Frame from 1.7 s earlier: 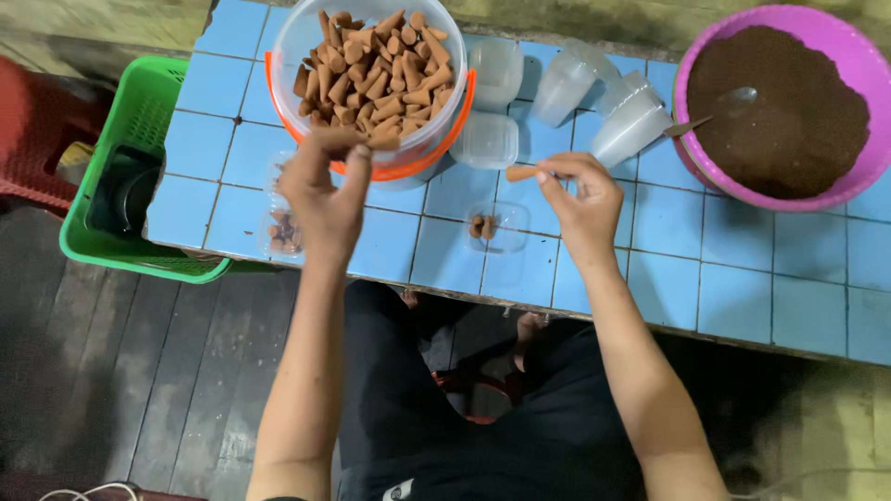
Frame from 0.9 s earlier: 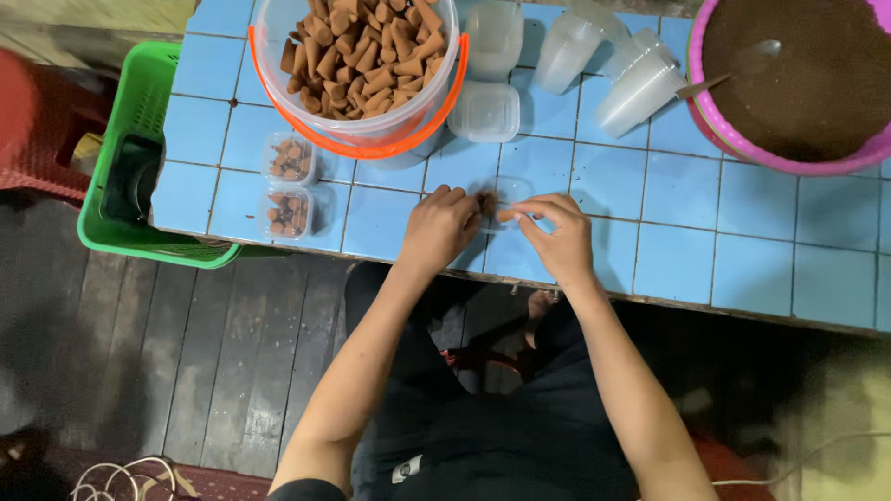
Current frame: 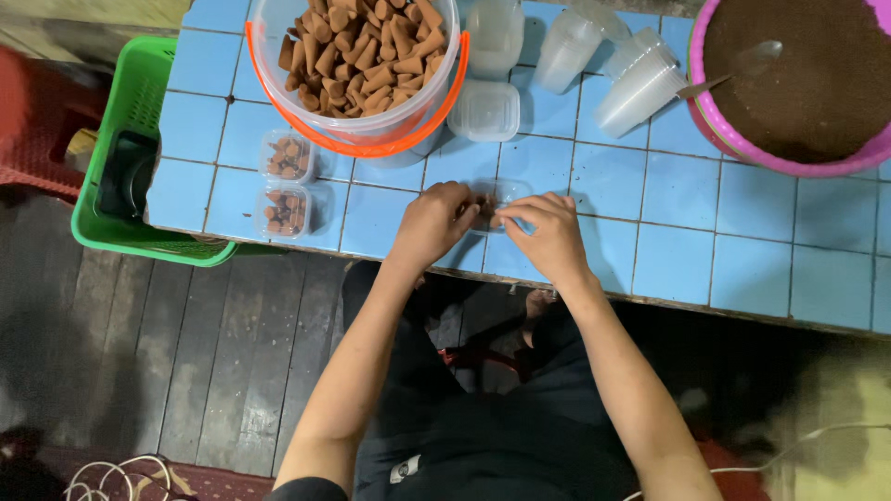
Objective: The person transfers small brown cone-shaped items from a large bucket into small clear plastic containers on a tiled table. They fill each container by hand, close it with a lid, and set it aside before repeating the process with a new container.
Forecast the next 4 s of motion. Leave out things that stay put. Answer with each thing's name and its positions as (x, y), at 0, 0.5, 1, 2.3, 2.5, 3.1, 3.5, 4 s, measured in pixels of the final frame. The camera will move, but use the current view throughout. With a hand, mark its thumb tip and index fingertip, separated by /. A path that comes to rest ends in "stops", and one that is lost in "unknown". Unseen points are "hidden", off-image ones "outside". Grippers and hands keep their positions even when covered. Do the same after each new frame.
left hand: (473, 212)/(468, 210) (467, 208)/(461, 196) (461, 208)/(456, 193) (365, 84)/(363, 86) (333, 66)/(328, 63) (367, 78)/(367, 81) (342, 61)/(334, 65) (339, 58)/(327, 63)
right hand: (506, 217)/(498, 215) (489, 220)/(486, 221) (505, 212)/(494, 199) (526, 133)/(519, 131) (492, 112)/(486, 101) (427, 41)/(404, 36) (435, 42)/(423, 54) (434, 35)/(431, 48)

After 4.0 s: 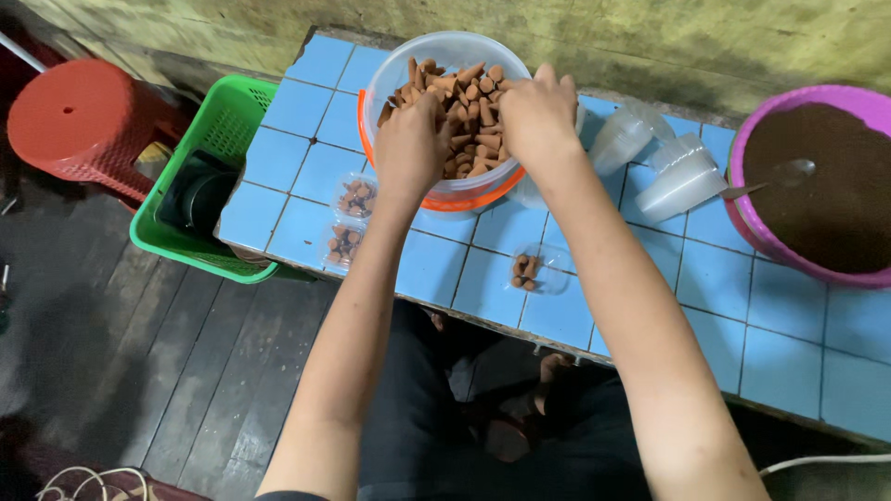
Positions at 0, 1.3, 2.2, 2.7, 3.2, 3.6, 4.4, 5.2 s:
small clear plastic container: (532, 270) (532, 270) (533, 270) (534, 270) (545, 274) stops
small brown cone: hidden (573, 256) (543, 263) hidden hidden hidden hidden hidden
small brown cone: hidden (454, 129) (533, 273) (535, 275) hidden hidden hidden hidden
left hand: (438, 125)/(429, 128) (436, 138)/(443, 137) (523, 271)/(521, 268) (523, 273)/(521, 270) (542, 276)/(540, 272) (546, 277)/(545, 272) (534, 283)/(531, 283) (544, 278)/(543, 277)
right hand: (519, 118)/(514, 127) (572, 255)/(572, 241) (556, 266)/(556, 262) (556, 264)/(553, 255) (571, 270)/(565, 252) stops

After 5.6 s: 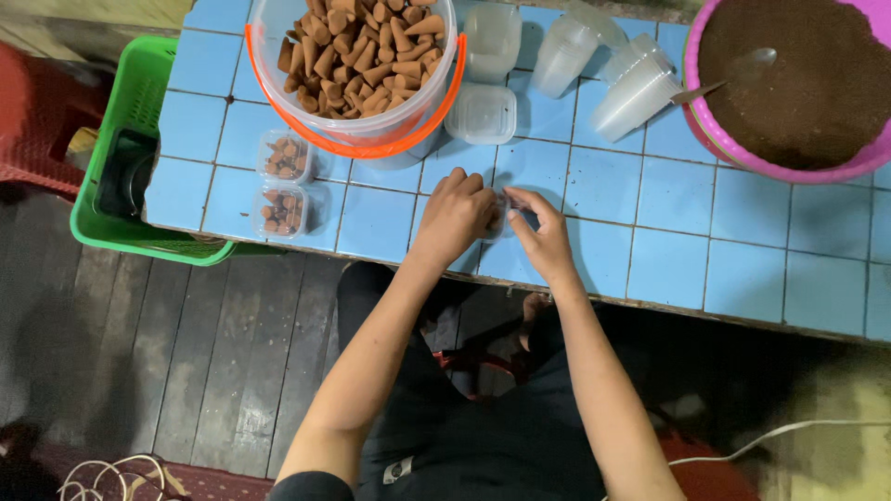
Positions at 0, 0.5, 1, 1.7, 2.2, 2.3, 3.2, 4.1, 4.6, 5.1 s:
small clear plastic container: (497, 217) (494, 215) (479, 216) (479, 216) (479, 216) (479, 216) (479, 216) (480, 217) (479, 215) (486, 214)
small brown cone: hidden hidden hidden hidden hidden hidden (484, 116) (484, 228) hidden hidden
left hand: (488, 208)/(484, 209) (488, 201)/(481, 203) (423, 184)/(424, 198) (316, 77)/(324, 84) (326, 94)/(332, 88) (335, 90)/(331, 85) (274, 89)/(295, 23) (466, 212)/(465, 204) (463, 216)/(464, 204) (468, 206)/(471, 202)
right hand: (507, 211)/(504, 188) (510, 209)/(506, 189) (538, 183)/(524, 191) (432, 35)/(406, 23) (420, 31)/(419, 28) (420, 37)/(418, 31) (487, 117)/(485, 95) (491, 233)/(483, 228) (492, 227)/(489, 214) (504, 224)/(503, 193)

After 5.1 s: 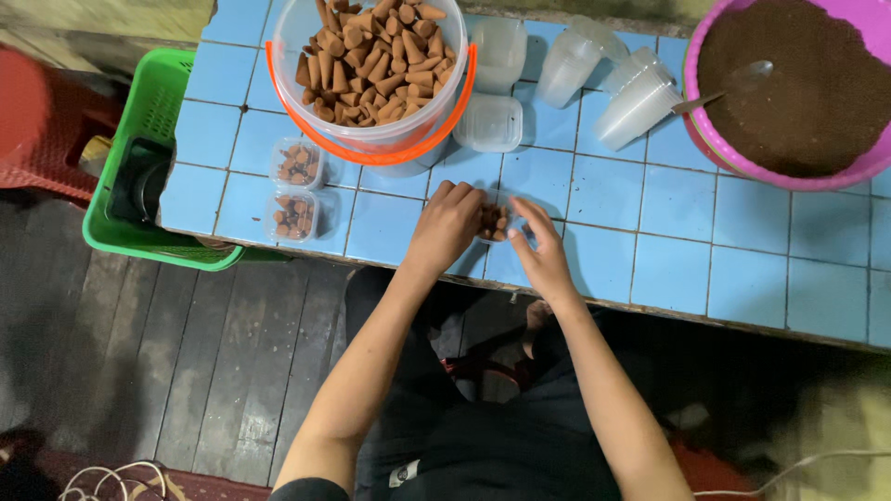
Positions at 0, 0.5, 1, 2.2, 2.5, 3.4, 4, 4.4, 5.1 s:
left hand: (475, 211)/(479, 207) (479, 209)/(476, 212) (477, 217)/(480, 208) (468, 222)/(477, 213) (452, 213)/(450, 220) (358, 83)/(349, 86) (381, 79)/(351, 46) (377, 79)/(369, 85) (333, 59)/(316, 61)
right hand: (511, 229)/(510, 198) (509, 232)/(512, 199) (508, 232)/(511, 200) (514, 229)/(509, 203) (519, 224)/(518, 214) (542, 201)/(528, 212) (491, 113)/(477, 121) (452, 101)/(441, 110) (435, 78)/(398, 92)

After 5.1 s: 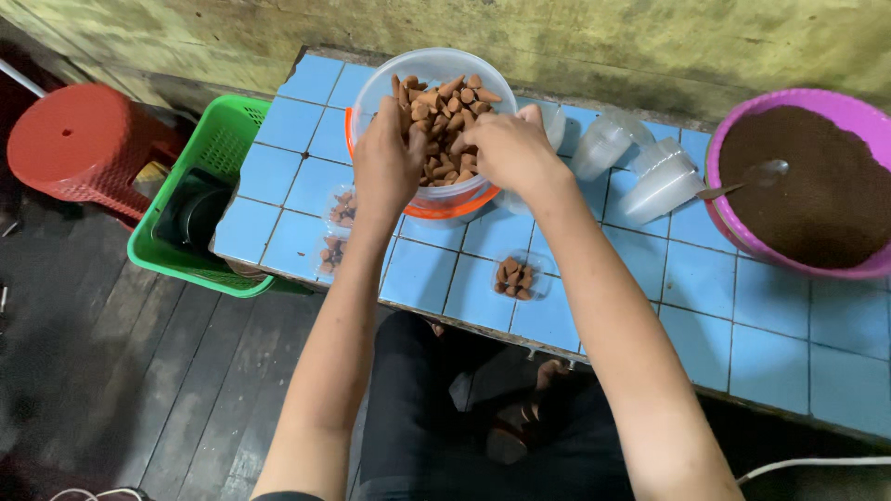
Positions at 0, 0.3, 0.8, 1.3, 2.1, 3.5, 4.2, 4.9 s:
small brown cone: hidden hidden hidden (461, 139) (560, 255) (524, 275) hidden hidden
left hand: (411, 130)/(398, 130) (412, 130)/(402, 89) (411, 130)/(405, 107) (415, 136)/(404, 134) (411, 135)/(411, 135) (508, 285)/(513, 273) (505, 286)/(503, 281) (507, 285)/(506, 283)
right hand: (492, 151)/(458, 159) (481, 151)/(465, 165) (470, 156)/(462, 159) (455, 145)/(447, 143) (561, 251)/(557, 233) (534, 278)/(527, 267) (532, 273)/(541, 250) (535, 269)/(538, 252)

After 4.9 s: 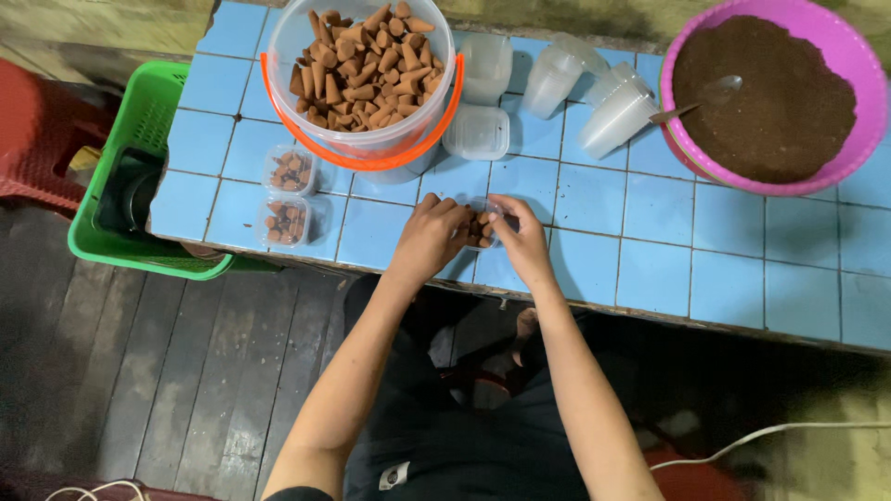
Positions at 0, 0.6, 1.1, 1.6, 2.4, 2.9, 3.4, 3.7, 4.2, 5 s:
small brown cone: hidden hidden hidden hidden hidden hidden hidden hidden (387, 74) (493, 201)
left hand: (462, 233)/(460, 230) (459, 235)/(455, 231) (456, 236)/(460, 231) (457, 228)/(460, 224) (366, 193)/(383, 204) (336, 87)/(338, 80) (333, 94)/(342, 90) (334, 91)/(337, 79) (334, 64)/(325, 46) (321, 41)/(318, 32)
right hand: (488, 213)/(490, 195) (488, 216)/(491, 196) (484, 218)/(492, 196) (487, 217)/(494, 194) (537, 189)/(529, 195) (473, 75)/(457, 71) (406, 70)/(398, 72) (404, 86)/(413, 90) (399, 68)/(390, 62) (500, 200)/(500, 193)

